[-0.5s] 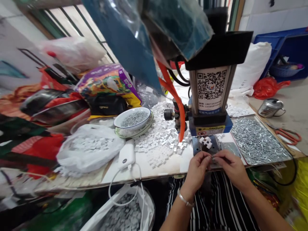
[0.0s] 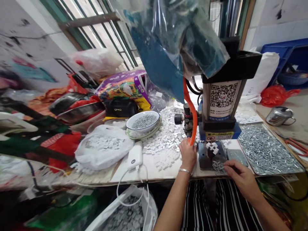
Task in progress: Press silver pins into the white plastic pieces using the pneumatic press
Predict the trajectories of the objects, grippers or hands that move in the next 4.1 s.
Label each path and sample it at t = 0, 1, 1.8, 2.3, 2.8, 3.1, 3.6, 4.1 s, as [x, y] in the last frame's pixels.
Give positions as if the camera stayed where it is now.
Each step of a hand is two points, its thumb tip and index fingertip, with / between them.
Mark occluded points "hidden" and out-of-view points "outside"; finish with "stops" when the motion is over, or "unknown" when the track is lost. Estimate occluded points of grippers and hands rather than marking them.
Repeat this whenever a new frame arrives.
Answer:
small white plastic piece: hidden hidden [215, 168] [216, 164] [208, 144] hidden hidden hidden
silver pin: [223, 165] [223, 168] [216, 166] hidden hidden hidden hidden hidden
left hand: [195, 144]/[195, 142] [201, 139]/[200, 142] [217, 171]/[213, 167] [219, 166]/[214, 163] [212, 147]/[209, 142] [213, 148]/[210, 143] stops
right hand: [225, 166]/[223, 167] [225, 170]/[223, 170] [218, 167]/[215, 169] [220, 167]/[214, 164] [218, 146]/[214, 144] [215, 145]/[211, 146] [216, 147]/[208, 145] [237, 164]/[234, 160]

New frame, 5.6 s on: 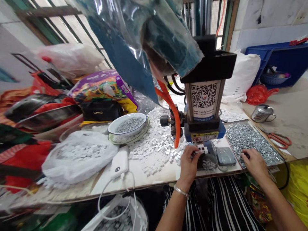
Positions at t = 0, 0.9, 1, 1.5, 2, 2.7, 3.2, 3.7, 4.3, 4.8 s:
small white plastic piece: hidden hidden hidden hidden hidden hidden hidden [189, 163] [203, 165] [194, 148]
silver pin: hidden [229, 158] [226, 160] [216, 165] [210, 164] [209, 163] [207, 166] [206, 167] hidden hidden
left hand: [198, 153]/[199, 152] [210, 166]/[214, 167] [210, 166]/[213, 166] [207, 166]/[210, 168] [209, 165]/[209, 166] [211, 163]/[209, 169] [207, 165]/[208, 171] [190, 165]/[189, 165] [206, 167]/[203, 166] [200, 149]/[197, 144]
right hand: [242, 153]/[241, 153] [232, 158]/[231, 159] [228, 160]/[226, 161] [218, 162]/[218, 165] [211, 164]/[210, 166] [211, 161]/[210, 164] [209, 167]/[207, 170] [208, 167]/[206, 170] [209, 170]/[200, 165] [209, 148]/[206, 148]

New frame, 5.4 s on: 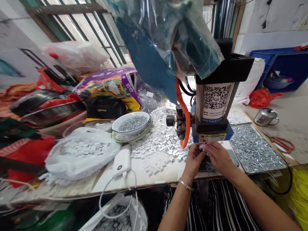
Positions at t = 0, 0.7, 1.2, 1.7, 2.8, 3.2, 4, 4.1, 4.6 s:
joined cluster of white plastic pieces: [203, 148] [206, 149] [205, 148] [206, 157] [206, 149] stops
silver pin: hidden hidden hidden hidden hidden [243, 156] [214, 164] [213, 165] [209, 168]
left hand: [207, 151]/[204, 145] [207, 150]/[205, 146] [204, 151]/[203, 146] [203, 158]/[202, 156] [196, 153]/[201, 150] [210, 167]/[215, 168] [214, 166]/[213, 170] [212, 166]/[212, 169] [212, 168]/[213, 172]
right hand: [208, 150]/[201, 150] [229, 167]/[225, 162] [232, 166]/[228, 162] [243, 161]/[240, 156] [242, 156]/[241, 157] [244, 155]/[244, 158] [216, 162]/[215, 163] [216, 161]/[215, 163] [212, 169]/[209, 172]

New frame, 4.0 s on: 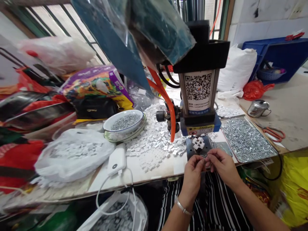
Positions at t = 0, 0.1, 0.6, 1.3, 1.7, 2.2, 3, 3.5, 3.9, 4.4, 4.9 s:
small white plastic piece: hidden hidden hidden [186, 156] [204, 162] [203, 162] hidden hidden hidden hidden hidden
left hand: [206, 159]/[206, 163] [205, 159]/[205, 162] [204, 161]/[206, 164] [185, 157]/[185, 155] [206, 167]/[202, 162] [204, 162]/[200, 164] [200, 145]/[197, 140] [199, 145]/[197, 140] [200, 146]/[197, 140] [200, 146]/[197, 140] [201, 144]/[199, 141]
right hand: [208, 155]/[208, 156] [208, 154]/[208, 156] [204, 162]/[202, 165] [208, 162]/[206, 163] [206, 159]/[204, 161] [208, 164]/[200, 160] [201, 141]/[199, 141] [201, 141]/[196, 143] [200, 143]/[195, 144] [200, 144]/[195, 145] [203, 144]/[195, 143]

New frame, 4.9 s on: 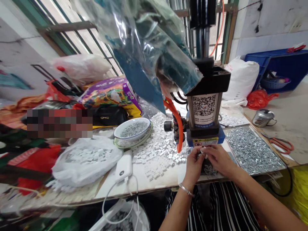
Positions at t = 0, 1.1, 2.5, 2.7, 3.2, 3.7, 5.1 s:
left hand: [206, 153]/[204, 150] [201, 152]/[200, 153] outside [175, 220]/[177, 222] [172, 167]/[172, 166] [173, 165]/[173, 165] [201, 153]/[203, 154]
right hand: [209, 153]/[200, 152] [244, 161]/[240, 156] [245, 161]/[244, 156] [245, 161]/[244, 156] [244, 161]/[243, 155] [243, 160]/[242, 155] [248, 156]/[247, 158]

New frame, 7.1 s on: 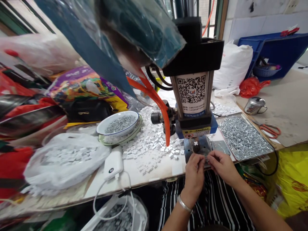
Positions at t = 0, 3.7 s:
silver pin: [206, 157] [201, 173]
left hand: [203, 159]/[207, 162] [197, 176]/[199, 180]
right hand: [207, 156]/[208, 162] [208, 173]/[207, 177]

